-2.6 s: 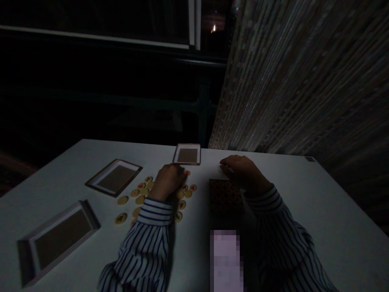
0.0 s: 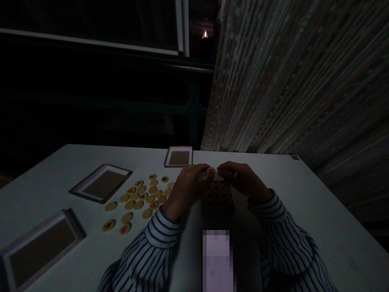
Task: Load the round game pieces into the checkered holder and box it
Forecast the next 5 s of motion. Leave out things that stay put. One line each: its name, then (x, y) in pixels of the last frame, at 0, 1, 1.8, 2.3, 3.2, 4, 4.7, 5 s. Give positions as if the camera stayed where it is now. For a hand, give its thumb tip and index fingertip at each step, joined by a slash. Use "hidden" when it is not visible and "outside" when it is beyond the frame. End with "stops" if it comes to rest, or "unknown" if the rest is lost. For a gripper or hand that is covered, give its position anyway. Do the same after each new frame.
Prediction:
left hand: (212, 174)/(212, 169) (219, 180)/(215, 176) (215, 172)/(218, 177) (217, 171)/(221, 178) (216, 171)/(221, 174) (216, 171)/(217, 170) (214, 173)/(217, 174) (212, 173)/(215, 174)

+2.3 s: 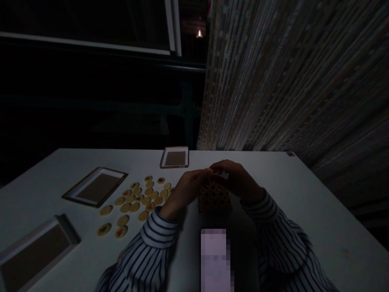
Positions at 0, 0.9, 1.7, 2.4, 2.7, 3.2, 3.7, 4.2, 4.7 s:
round wooden game piece with red character: (211, 170) (210, 172) (210, 172) (210, 173) (211, 174) (224, 173) (224, 178) stops
left hand: (211, 170)/(216, 177) (211, 170)/(216, 173) (210, 170)/(212, 169) (209, 172)/(212, 173) (206, 172)/(210, 173) (199, 175)/(201, 177) (199, 180)/(199, 184) (198, 181)/(198, 187) (199, 182)/(198, 188)
right hand: (212, 179)/(210, 171) (214, 175)/(211, 173) (212, 180)/(210, 172) (212, 179)/(209, 173) (214, 178)/(211, 172) (224, 176)/(223, 173) (225, 182)/(223, 180) stops

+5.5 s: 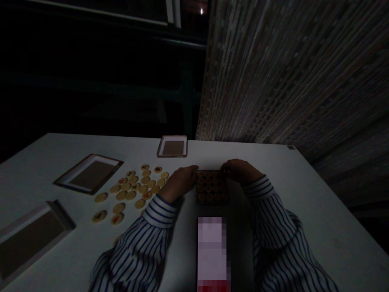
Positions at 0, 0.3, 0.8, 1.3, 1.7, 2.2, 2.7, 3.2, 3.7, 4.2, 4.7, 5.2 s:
left hand: (197, 173)/(200, 168) (198, 174)/(201, 172) (198, 174)/(201, 173) (199, 174)/(201, 174) (198, 174)/(201, 175) (197, 172)/(199, 170) (191, 181)/(190, 172) (194, 189)/(194, 181) (194, 189)/(196, 182) (196, 189)/(199, 183) stops
right hand: (225, 173)/(222, 173) (225, 174)/(222, 173) (225, 174)/(222, 174) (226, 174)/(222, 174) (226, 175)/(222, 173) (230, 173)/(226, 169) (218, 233)/(217, 212) (229, 186)/(228, 181) (227, 182)/(225, 178) stops

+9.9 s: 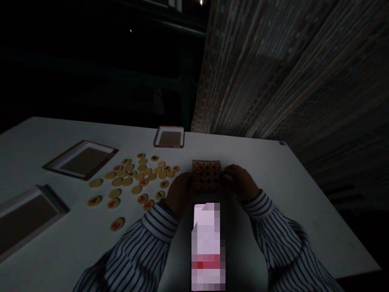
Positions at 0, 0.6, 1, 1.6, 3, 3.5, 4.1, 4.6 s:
left hand: (194, 180)/(196, 176) (194, 180)/(196, 176) (194, 180)/(196, 176) (194, 180)/(196, 175) (196, 188)/(198, 176) (194, 189)/(196, 176) (182, 185)/(181, 171) (144, 158)/(143, 149)
right hand: (223, 179)/(220, 175) (223, 169)/(220, 165) (219, 165)/(217, 162) (223, 168)/(220, 163) (221, 186)/(213, 173) (221, 187)/(214, 173) (229, 178)/(228, 164) (210, 150)/(206, 147)

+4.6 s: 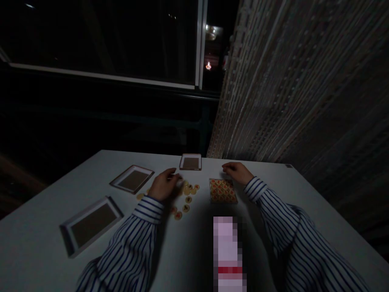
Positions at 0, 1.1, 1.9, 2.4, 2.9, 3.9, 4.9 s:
small square cardboard box lid: (191, 162) (190, 161) (189, 160) (192, 155) (198, 159) (213, 154) (211, 155)
left hand: (179, 175)/(177, 169) (179, 165)/(181, 168) (179, 164)/(181, 164) (181, 160)/(182, 157) (187, 165)/(185, 160) (200, 156)/(198, 152) (204, 160)/(200, 149)
right hand: (224, 169)/(221, 168) (200, 165)/(201, 169) (200, 165)/(200, 169) (204, 161)/(202, 163) (213, 168)/(211, 166) (228, 163)/(224, 158) (227, 160)/(223, 154)

